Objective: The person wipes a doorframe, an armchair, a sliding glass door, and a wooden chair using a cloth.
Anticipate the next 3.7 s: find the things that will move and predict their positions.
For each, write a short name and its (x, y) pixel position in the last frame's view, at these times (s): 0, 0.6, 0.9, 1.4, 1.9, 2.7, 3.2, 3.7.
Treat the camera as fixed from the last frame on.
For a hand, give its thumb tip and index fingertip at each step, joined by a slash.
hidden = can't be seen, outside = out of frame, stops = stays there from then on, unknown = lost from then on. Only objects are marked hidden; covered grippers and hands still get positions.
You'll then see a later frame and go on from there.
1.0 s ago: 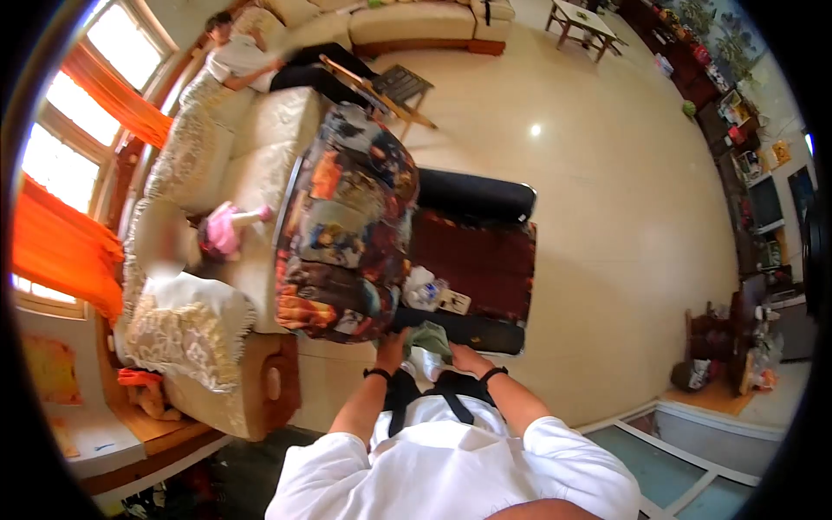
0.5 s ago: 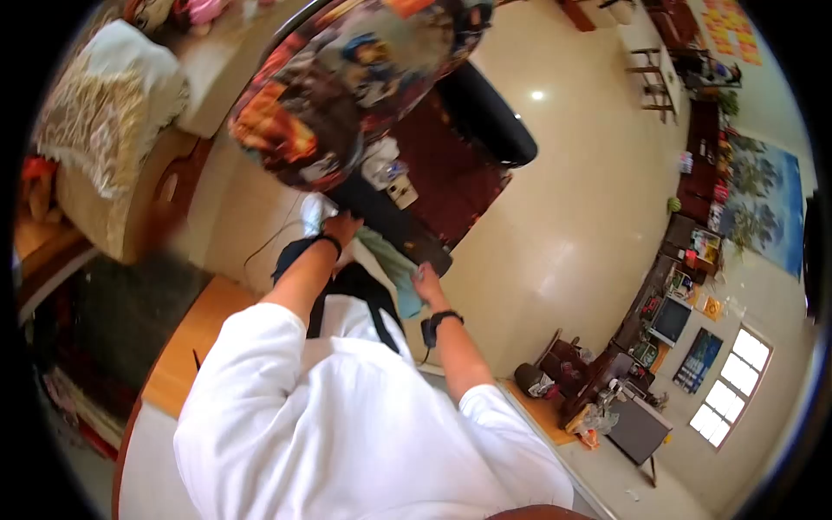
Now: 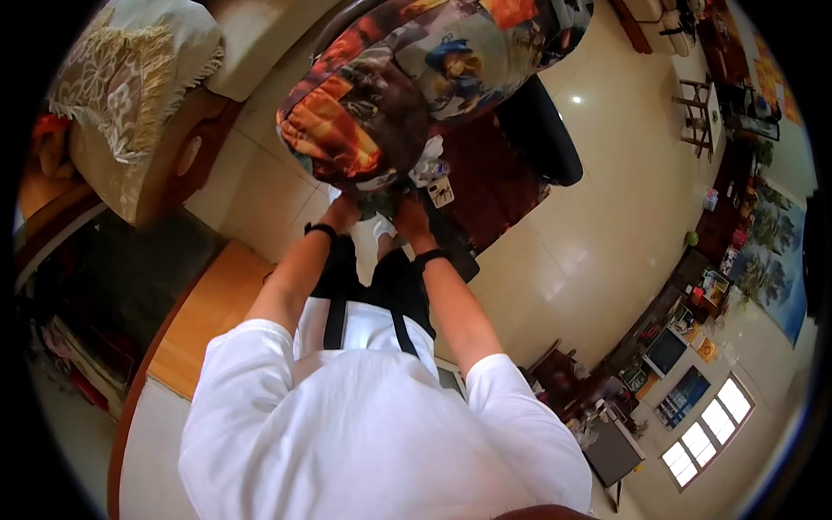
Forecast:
light green cloth: (377, 205) (445, 257) (431, 191) (451, 247) (442, 197) (372, 137) (327, 114) (272, 93)
left hand: (362, 207)/(362, 190) (429, 241)/(440, 232) (401, 198)/(430, 179) (438, 248)/(460, 240) (421, 240)/(406, 230) (322, 173)/(318, 121) (286, 192)/(298, 168) (256, 149)/(256, 111)
right hand: (398, 211)/(392, 192) (467, 279)/(459, 255) (448, 222)/(445, 200) (486, 292)/(486, 283) (451, 250)/(456, 227) (432, 162)/(405, 174) (368, 118)/(384, 84) (299, 118)/(316, 75)

